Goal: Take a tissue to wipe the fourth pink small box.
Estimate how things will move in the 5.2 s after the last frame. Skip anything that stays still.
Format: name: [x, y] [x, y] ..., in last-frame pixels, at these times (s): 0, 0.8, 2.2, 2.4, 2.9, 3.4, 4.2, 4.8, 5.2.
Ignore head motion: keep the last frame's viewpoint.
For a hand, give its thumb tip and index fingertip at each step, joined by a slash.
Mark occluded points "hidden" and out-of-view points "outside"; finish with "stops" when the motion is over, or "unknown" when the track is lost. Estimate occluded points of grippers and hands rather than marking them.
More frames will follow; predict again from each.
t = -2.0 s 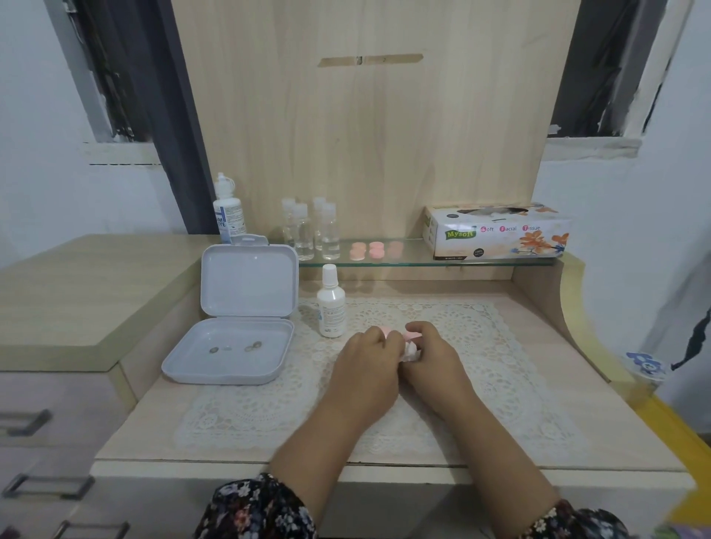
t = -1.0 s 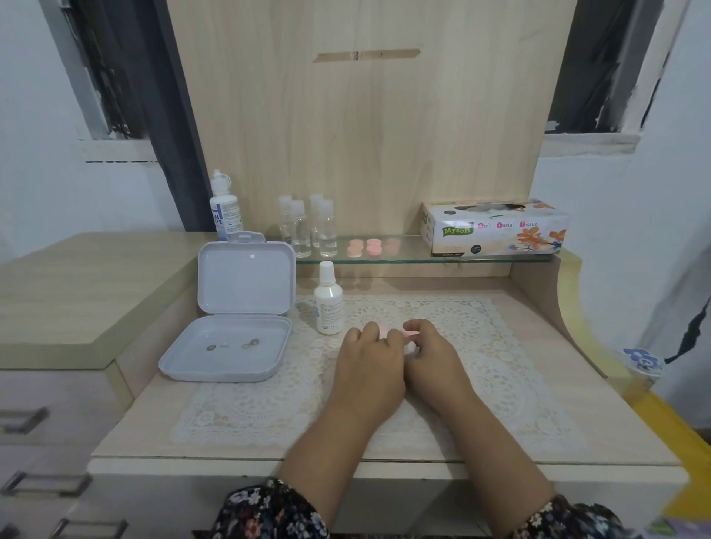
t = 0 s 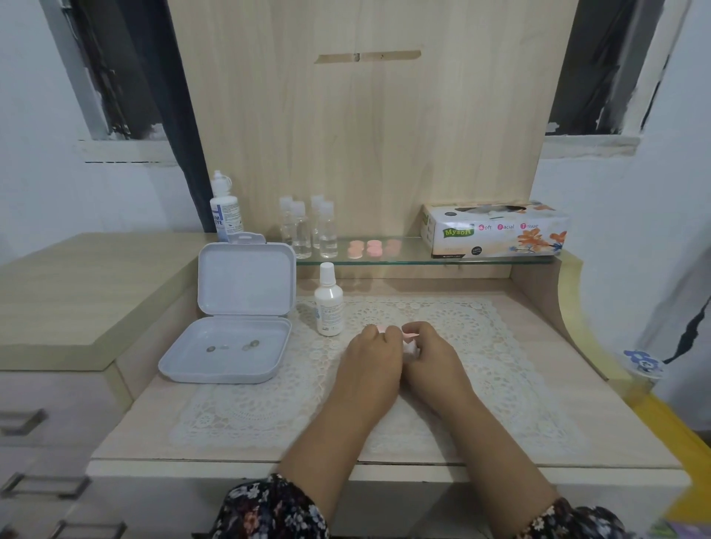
white contact lens case base: [409, 347] [393, 353] [390, 322] [386, 325] [395, 329] [398, 328] [400, 335] [392, 334] [394, 332]
crumpled white tissue: [402, 342] [383, 344] [352, 312] [376, 316] [378, 310] [374, 338] [388, 349] [377, 338] [374, 335]
left hand: [386, 365]/[392, 349] [383, 350]/[369, 360] [354, 318]/[360, 312] [382, 339]/[394, 326] [356, 333]/[379, 309] [363, 325]/[364, 311] [379, 342]/[390, 337] [368, 340]/[372, 337] [368, 331]/[370, 330]
right hand: [397, 351]/[402, 327] [387, 355]/[400, 322] [396, 333]/[397, 318] [391, 335]/[390, 319] [402, 336]/[401, 312] [400, 336]/[403, 313] [397, 348]/[393, 323] [386, 348]/[385, 325] [385, 345]/[387, 322]

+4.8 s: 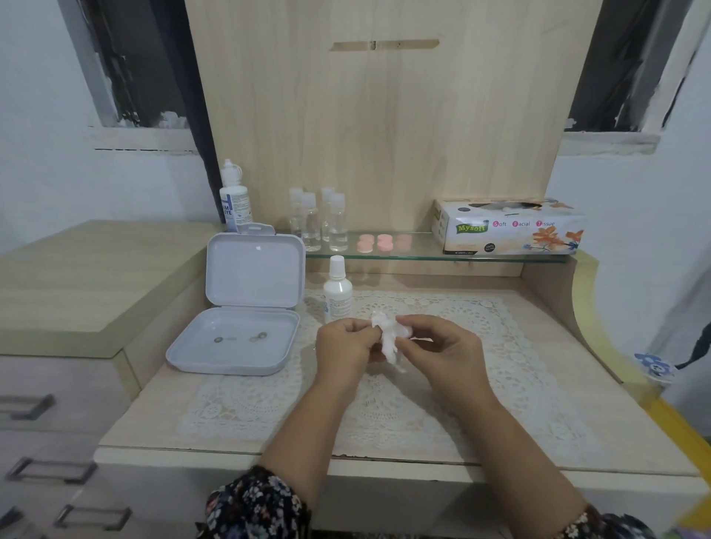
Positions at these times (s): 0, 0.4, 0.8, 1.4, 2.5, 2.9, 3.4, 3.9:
white contact lens case base: [403, 330] [405, 328] [411, 324] [404, 326] [411, 321] [400, 330] [409, 315] [399, 328]
crumpled white tissue: [387, 333] [383, 330] [400, 341] [388, 337] [399, 331] [386, 340] [400, 324] [395, 335]
left hand: [378, 335]/[382, 333] [378, 327]/[380, 326] [389, 343]/[398, 345] [376, 336]/[374, 342] [397, 331]/[401, 324] [376, 333]/[382, 335] [396, 323]/[402, 301] [391, 327]/[398, 323]
right hand: [397, 344]/[396, 321] [395, 341]/[398, 318] [412, 326]/[408, 308] [400, 335]/[398, 315] [409, 327]/[408, 310] [396, 337]/[395, 316] [408, 325]/[406, 314] [397, 339]/[392, 322]

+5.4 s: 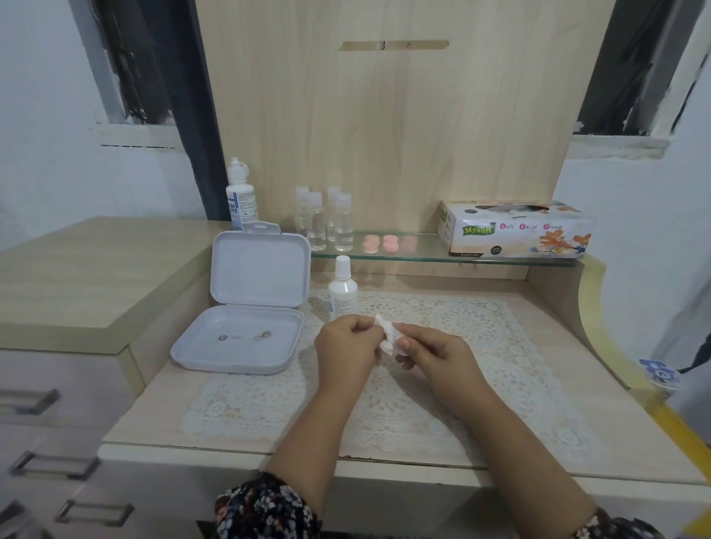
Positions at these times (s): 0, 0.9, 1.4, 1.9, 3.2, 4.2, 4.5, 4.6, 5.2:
white contact lens case base: [397, 340] [410, 305] [405, 309] [402, 314] [403, 325] [437, 323] [440, 331] [445, 329] [431, 318]
crumpled white tissue: [387, 333] [420, 324] [415, 317] [403, 332] [397, 334] [407, 334] [396, 319] [377, 314] [422, 337]
left hand: [377, 332]/[384, 327] [421, 329]/[420, 308] [406, 324]/[410, 320] [407, 329]/[404, 330] [389, 322]/[401, 323] [400, 325]/[396, 327] [367, 310]/[366, 312] [353, 303]/[352, 307] [420, 336]/[417, 331]
right hand: [399, 339]/[388, 323] [421, 320]/[411, 307] [421, 322]/[413, 314] [415, 328]/[409, 314] [412, 333]/[405, 318] [416, 326]/[415, 337] [432, 317]/[423, 327] [447, 314]/[425, 318] [427, 315]/[412, 322]

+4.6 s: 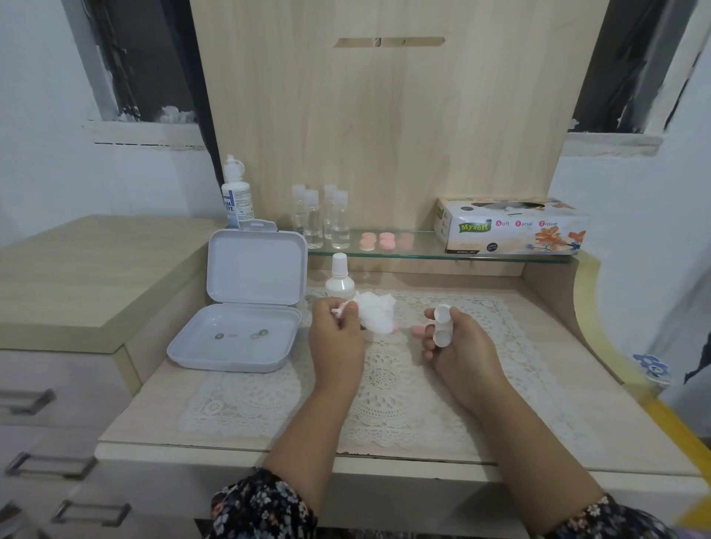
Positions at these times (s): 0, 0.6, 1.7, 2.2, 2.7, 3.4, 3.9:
white contact lens case base: [442, 326] [428, 315] [420, 320] [414, 324] [406, 328] stops
crumpled white tissue: [374, 311] [419, 334] [408, 331] [399, 328] [406, 316] [415, 319] [413, 329]
left hand: [350, 301]/[349, 304] [417, 333]/[414, 328] [408, 327]/[411, 316] [396, 319]/[398, 313] [402, 324]/[393, 298] [408, 333]/[411, 308] [407, 336]/[410, 309]
right hand: [444, 311]/[422, 316] [424, 312]/[409, 320] [415, 327]/[412, 318] [410, 329]/[413, 322] [409, 323]/[411, 329] [416, 326]/[409, 321] [413, 328]/[410, 315]

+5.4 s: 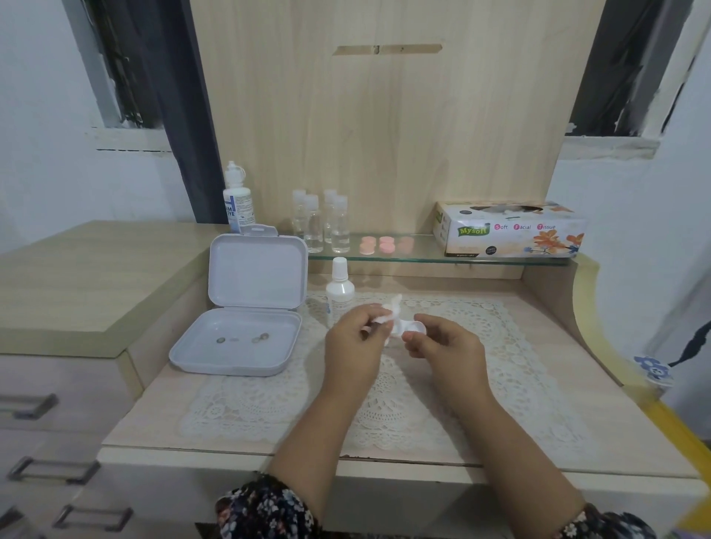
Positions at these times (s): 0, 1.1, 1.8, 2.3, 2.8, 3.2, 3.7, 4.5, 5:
crumpled white tissue: [390, 315] [380, 312] [397, 329] [396, 330] [387, 340] [354, 320] [393, 342] stops
left hand: [390, 321]/[396, 312] [378, 315]/[382, 314] [400, 332]/[393, 337] [387, 324]/[391, 330] [376, 334]/[375, 336] [349, 315]/[351, 305] [387, 335]/[396, 329] [395, 334]/[407, 317] [388, 334]/[393, 337]
right hand: [407, 333]/[412, 315] [406, 332]/[413, 314] [412, 329]/[415, 316] [414, 328]/[412, 317] [397, 340]/[396, 327] [414, 326]/[416, 314] [404, 336]/[403, 328] [405, 334]/[404, 322] [392, 344]/[384, 328]

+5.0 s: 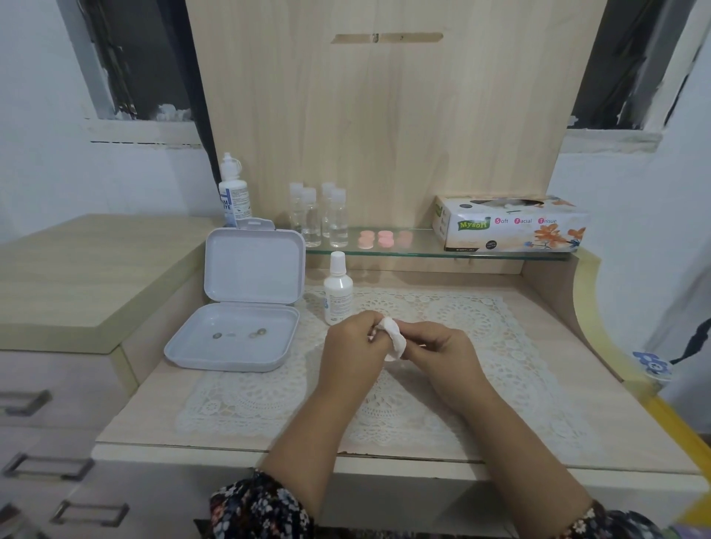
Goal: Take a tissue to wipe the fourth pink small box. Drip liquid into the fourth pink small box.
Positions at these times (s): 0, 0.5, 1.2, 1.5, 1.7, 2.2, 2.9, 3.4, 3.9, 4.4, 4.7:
white contact lens case base: [411, 319] [414, 318] [397, 336] [396, 347] [396, 349] [396, 349] [396, 349] [396, 349] hidden hidden hidden
crumpled white tissue: [392, 336] [379, 321] [353, 312] [349, 319] [353, 321] [349, 338] [152, 377] outside outside outside outside
left hand: [387, 329]/[391, 332] [380, 328]/[388, 304] [360, 311]/[361, 307] [354, 318]/[357, 314] [355, 322]/[360, 314] [353, 342]/[348, 332] [167, 366]/[164, 375] outside outside outside outside
right hand: [390, 339]/[383, 323] [414, 323]/[422, 294] [397, 340]/[402, 331] [400, 347]/[404, 338] [404, 336]/[410, 327] [434, 313]/[426, 313] [183, 344]/[171, 354] outside outside outside outside

